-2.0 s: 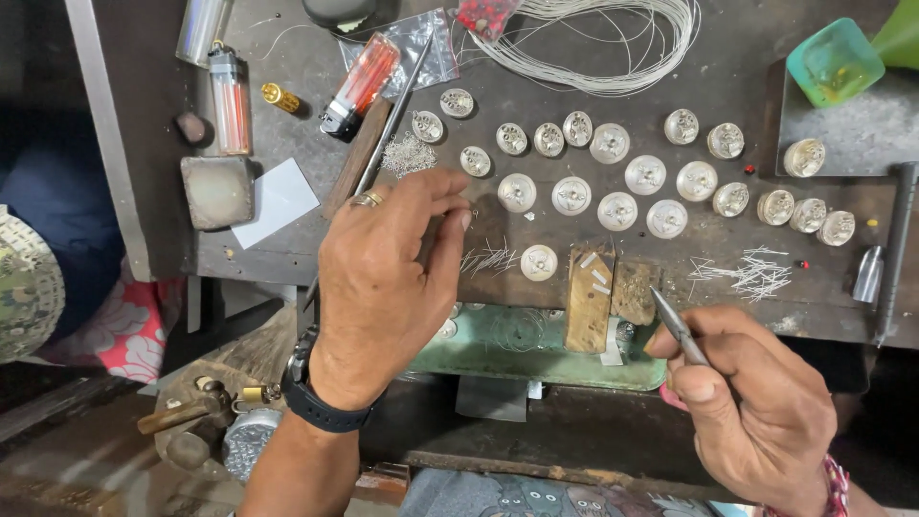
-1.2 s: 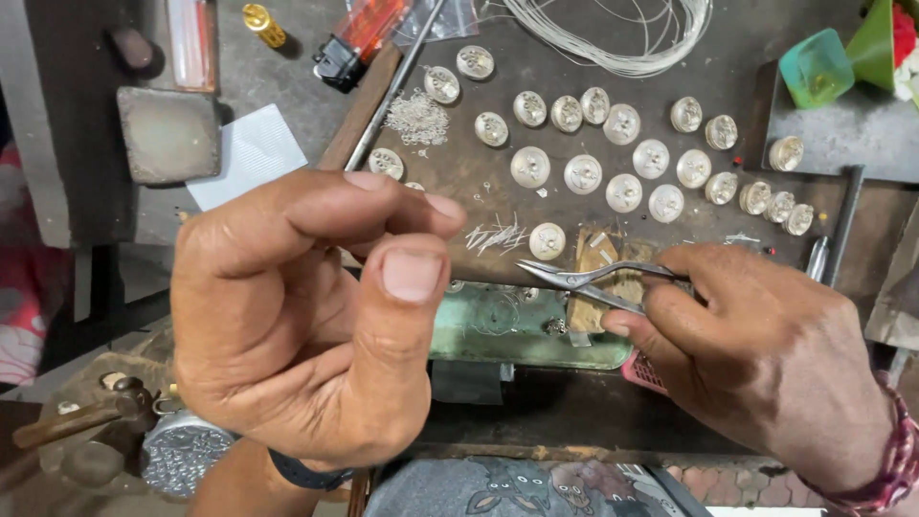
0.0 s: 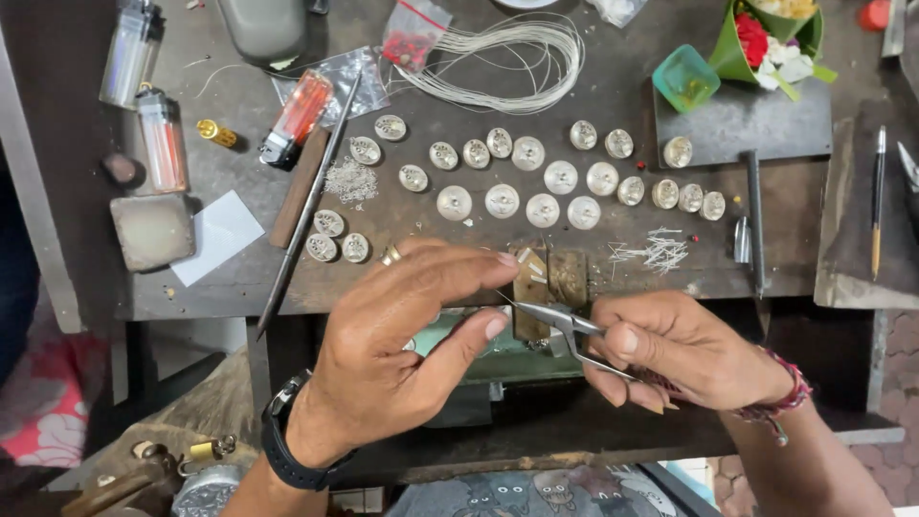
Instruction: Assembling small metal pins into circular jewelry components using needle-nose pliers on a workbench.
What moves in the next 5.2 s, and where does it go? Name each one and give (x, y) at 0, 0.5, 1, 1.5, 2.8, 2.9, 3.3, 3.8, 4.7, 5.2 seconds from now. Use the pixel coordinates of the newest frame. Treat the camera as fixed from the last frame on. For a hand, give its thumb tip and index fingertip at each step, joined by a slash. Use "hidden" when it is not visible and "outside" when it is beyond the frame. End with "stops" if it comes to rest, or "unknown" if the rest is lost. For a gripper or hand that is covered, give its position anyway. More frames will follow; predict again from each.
steel needle-nose pliers: (577, 330) (597, 339) (592, 343) (576, 342) (568, 362) stops
small thin silver wire pin: (505, 297) hidden hidden hidden (521, 324) stops
left hand: (503, 315)/(504, 274) (525, 317)/(527, 302) (525, 318)/(533, 310) (516, 313)/(522, 301) (513, 327)/(523, 319) stops
right hand: (610, 337)/(636, 374) (637, 351)/(624, 388) (631, 356)/(625, 383) (610, 353)/(614, 386) (595, 364)/(604, 397) (596, 364)/(605, 397) (594, 363)/(604, 397) (582, 380)/(594, 394) (592, 375)/(604, 408) (590, 371)/(607, 404)

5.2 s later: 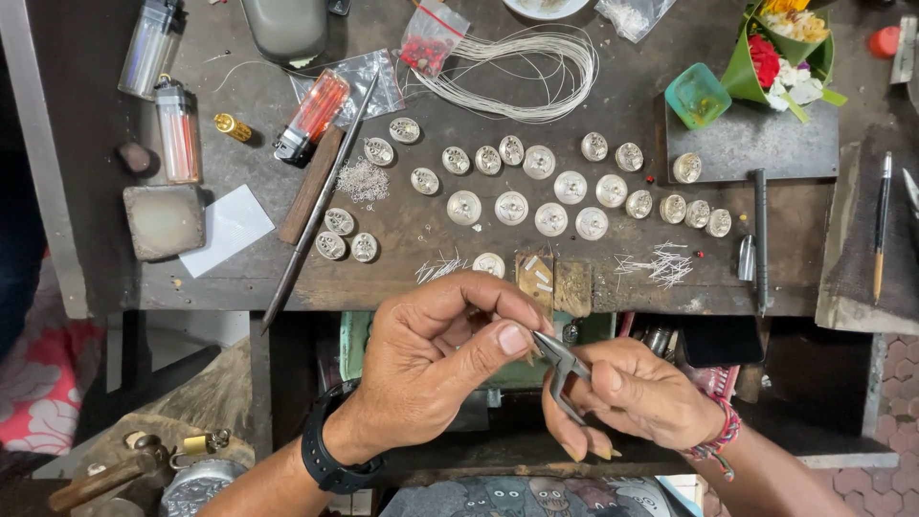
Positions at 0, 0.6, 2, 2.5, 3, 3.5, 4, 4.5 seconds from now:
steel needle-nose pliers: (572, 369) (575, 366) (580, 366) (577, 360) (587, 365) (579, 346) (578, 344) (590, 343)
right hand: (595, 375)/(609, 409) (589, 386)/(588, 400) (586, 390)/(593, 381) (586, 382)/(595, 371) (614, 387)/(620, 416) (581, 375)/(594, 354) (573, 370)/(600, 352) (612, 365)/(623, 369)

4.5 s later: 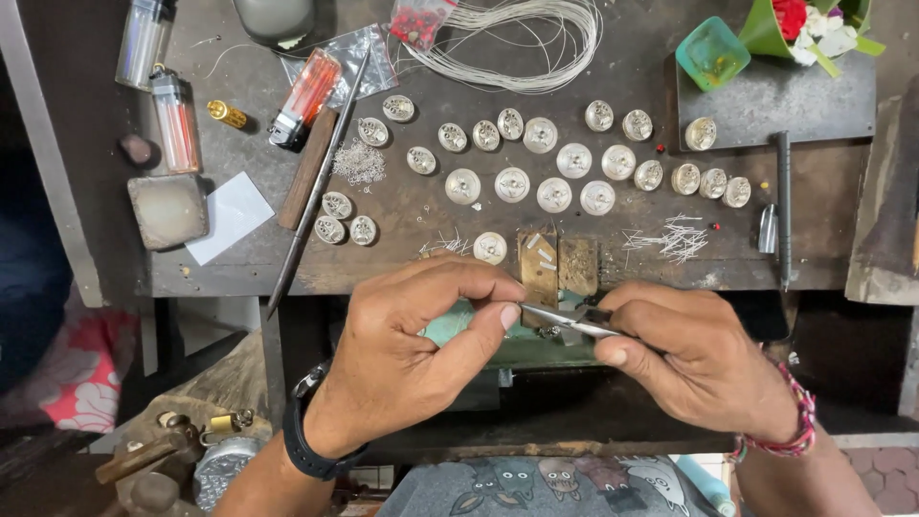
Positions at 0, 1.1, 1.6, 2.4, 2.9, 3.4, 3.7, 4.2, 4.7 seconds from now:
steel needle-nose pliers: (586, 326) (583, 333) (574, 336) (572, 336) (571, 336) (561, 333) (554, 343) (552, 342) (565, 350)
left hand: (509, 303)/(512, 306) (522, 312)/(532, 297) (520, 309)/(528, 292) (507, 294)/(527, 298) (507, 294)/(526, 298) (488, 288)/(501, 290) (484, 290)/(507, 296) (484, 294)/(507, 300) (492, 311)/(503, 288)
right hand: (607, 349)/(622, 353) (606, 354)/(627, 370) (591, 360)/(602, 372) (587, 359)/(602, 370) (588, 363)/(604, 370) (574, 362)/(566, 360) (578, 362)/(535, 395) (577, 364)/(550, 394) (596, 362)/(618, 399)

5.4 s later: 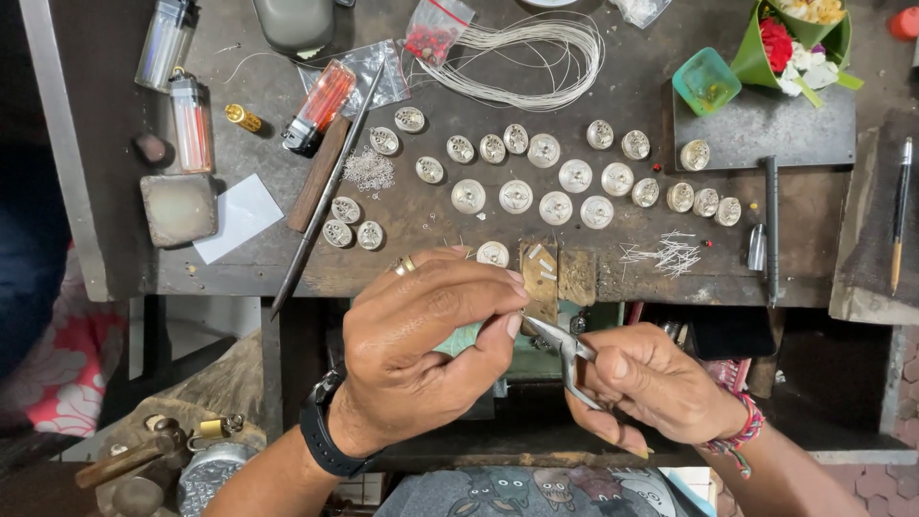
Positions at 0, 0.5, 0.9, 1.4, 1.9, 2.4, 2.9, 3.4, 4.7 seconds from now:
steel needle-nose pliers: (574, 352) (568, 353) (561, 355) (559, 356) (563, 341) (562, 331) (561, 331) (561, 330) (568, 333)
small thin silver wire pin: (523, 313) (521, 313) (516, 312) (512, 311) (515, 302) (515, 294) (515, 295) (513, 293) (519, 301)
right hand: (605, 361)/(621, 401) (595, 366)/(611, 401) (579, 374)/(588, 415) (575, 376)/(577, 413) (572, 367)/(583, 371) (565, 359)/(578, 350) (566, 357)/(580, 351) (568, 356)/(582, 354) (578, 356)/(593, 366)

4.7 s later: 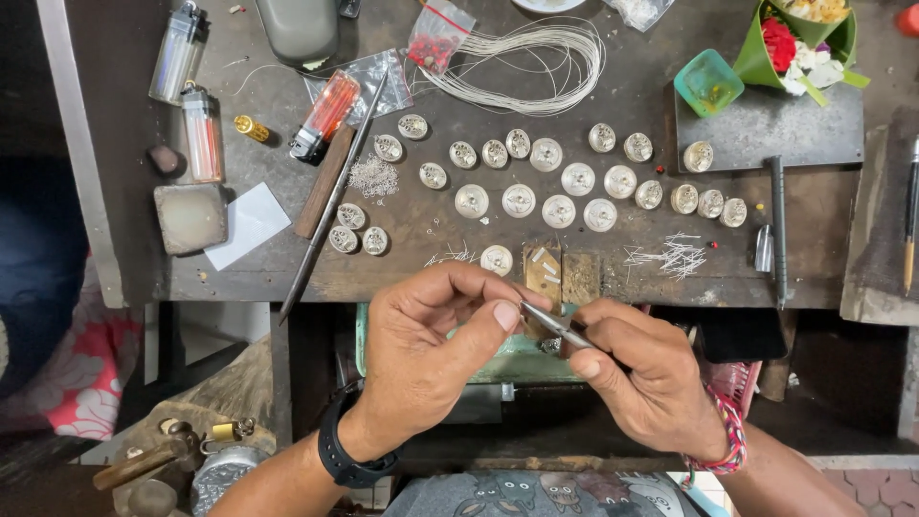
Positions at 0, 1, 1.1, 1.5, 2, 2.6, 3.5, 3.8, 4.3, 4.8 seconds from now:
steel needle-nose pliers: (572, 336) (581, 341) (582, 342) (580, 343) (567, 344) (556, 344) (608, 344) (619, 331) (643, 324) (660, 344)
small thin silver wire pin: (521, 304) (530, 307) (529, 308) (527, 308) (517, 305) (500, 318) hidden hidden hidden hidden
left hand: (516, 308)/(520, 308) (534, 313)/(540, 292) (535, 311)/(539, 296) (533, 313)/(536, 298) (509, 309)/(501, 280) (493, 296)/(483, 277) (509, 320)/(503, 299) (531, 331)/(521, 313) (547, 330)/(535, 317) (527, 308)/(522, 297)
right hand: (582, 359)/(598, 369) (597, 362)/(609, 374) (597, 365)/(611, 375) (596, 367)/(614, 380) (576, 365)/(592, 378) (568, 369)/(582, 375) (609, 377)/(611, 367) (620, 358)/(613, 345) (643, 347)/(622, 352) (659, 334)/(623, 359)

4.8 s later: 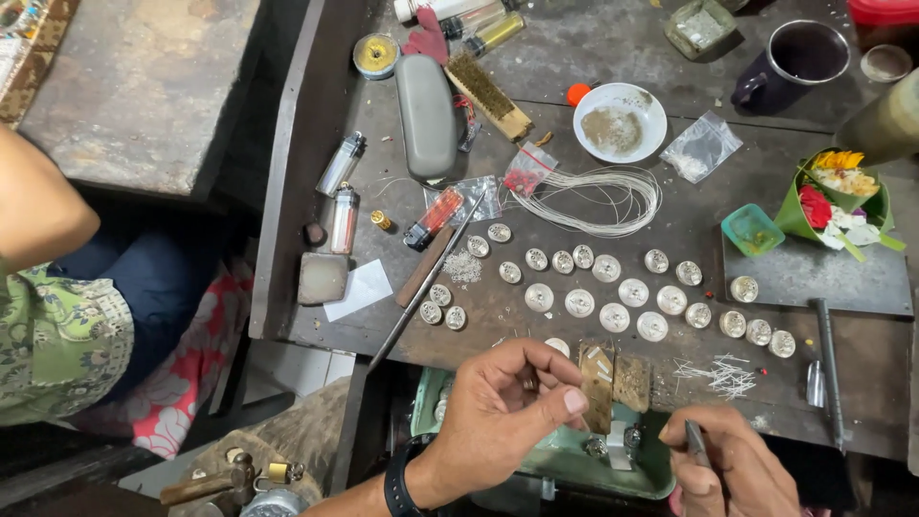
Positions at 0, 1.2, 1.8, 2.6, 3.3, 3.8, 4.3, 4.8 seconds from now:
steel needle-nose pliers: (698, 449) (707, 443) (631, 417) (614, 406) (609, 418) (615, 412) (614, 416) (610, 423)
left hand: (583, 393)/(579, 384) (566, 369)/(563, 350) (564, 354)/(569, 338) (563, 353)/(555, 333) (565, 349)/(557, 328) (564, 354)/(555, 336) (563, 352)/(553, 339) (566, 356)/(542, 337)
right hand: (697, 439)/(664, 458) (705, 447)/(696, 471) (639, 442)/(652, 437) (624, 433)/(637, 427) (621, 440)/(631, 437) (624, 435)/(633, 433) (622, 438)/(632, 437) (618, 441)/(630, 447)

